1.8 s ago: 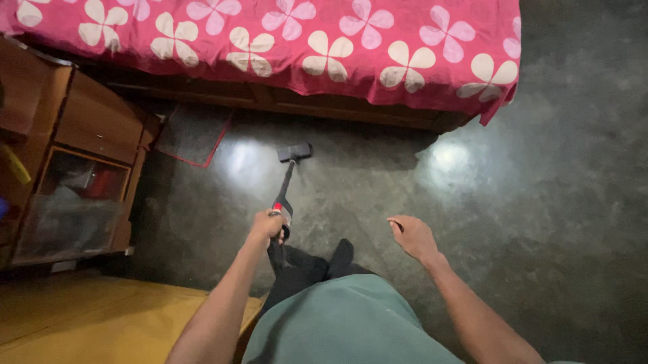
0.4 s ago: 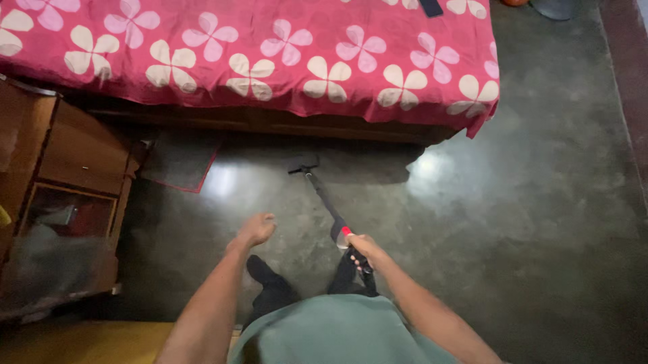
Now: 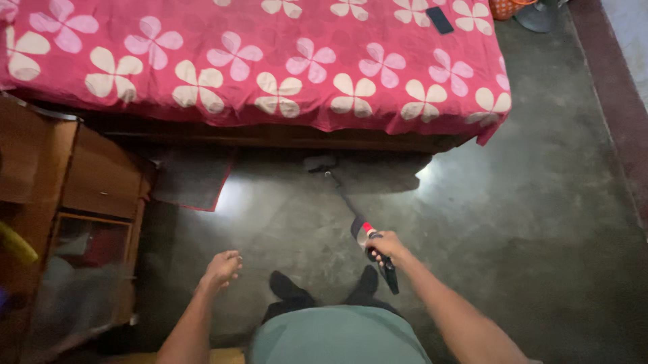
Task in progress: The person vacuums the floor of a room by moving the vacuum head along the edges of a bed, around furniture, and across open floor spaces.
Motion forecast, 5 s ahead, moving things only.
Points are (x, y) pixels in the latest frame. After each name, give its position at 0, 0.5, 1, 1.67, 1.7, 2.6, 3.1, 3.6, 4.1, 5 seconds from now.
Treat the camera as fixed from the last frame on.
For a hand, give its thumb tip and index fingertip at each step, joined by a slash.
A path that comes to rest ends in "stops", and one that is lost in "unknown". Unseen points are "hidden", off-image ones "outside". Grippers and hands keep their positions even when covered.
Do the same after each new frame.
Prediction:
black and red stick vacuum cleaner: (357, 215) (349, 216) (324, 205) (283, 233) (280, 234) (276, 259) (256, 253) (258, 252) (257, 251) (258, 268)
left hand: (238, 260)/(237, 255) (217, 229)/(219, 226) (203, 194)/(207, 187) (165, 186)/(174, 176) (163, 188)/(171, 178) (129, 211)/(144, 204) (139, 209)/(149, 206) (133, 206)/(143, 203) (130, 215)/(139, 213) (118, 217)/(129, 213)
right hand: (367, 243)/(369, 242) (357, 247)/(361, 246) (326, 237)/(329, 234) (274, 266)/(283, 255) (271, 269)/(280, 258) (265, 291)/(266, 293) (250, 281)/(252, 286) (254, 278)/(256, 283) (252, 274)/(253, 281) (247, 300)/(256, 291)

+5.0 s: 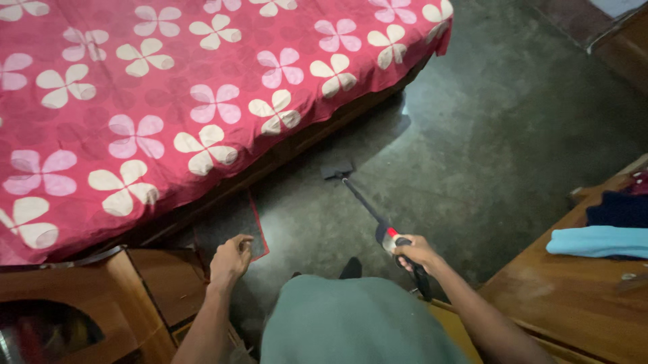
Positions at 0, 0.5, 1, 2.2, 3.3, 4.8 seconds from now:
black and red stick vacuum cleaner: (381, 221) (376, 215) (367, 197) (387, 231) (371, 201) (381, 188)
left hand: (249, 243)/(251, 238) (248, 230)/(249, 225) (243, 238)/(243, 231) (247, 228)/(239, 211) (259, 223)/(240, 196) (258, 223)/(239, 200)
right hand: (393, 249)/(391, 241) (390, 247)/(388, 237) (375, 219)/(375, 217) (402, 259)/(401, 248) (384, 224)/(384, 222) (395, 210)/(393, 207)

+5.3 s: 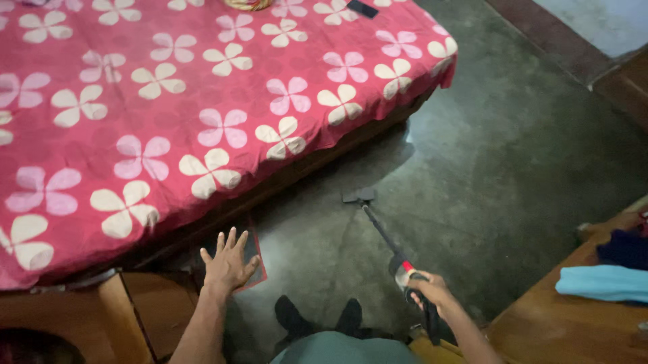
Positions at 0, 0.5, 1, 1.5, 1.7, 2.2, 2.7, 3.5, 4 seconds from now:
black and red stick vacuum cleaner: (397, 254) (404, 274) (410, 257) (426, 259) (425, 241) (439, 244) (449, 231) (511, 182) (537, 148)
left hand: (256, 259)/(244, 233) (278, 240)/(271, 208) (303, 228)/(298, 197) (309, 220)/(303, 191) (314, 216)/(306, 187) (321, 211)/(312, 181) (325, 191)/(316, 164) (393, 128)/(387, 107) (443, 103)/(432, 87)
right hand: (407, 282)/(407, 275) (410, 303)/(412, 295) (412, 285)/(412, 282) (427, 287)/(428, 280) (424, 264)/(424, 261) (442, 272)/(442, 266) (454, 256)/(455, 249) (517, 204)/(515, 204) (550, 168)/(545, 167)

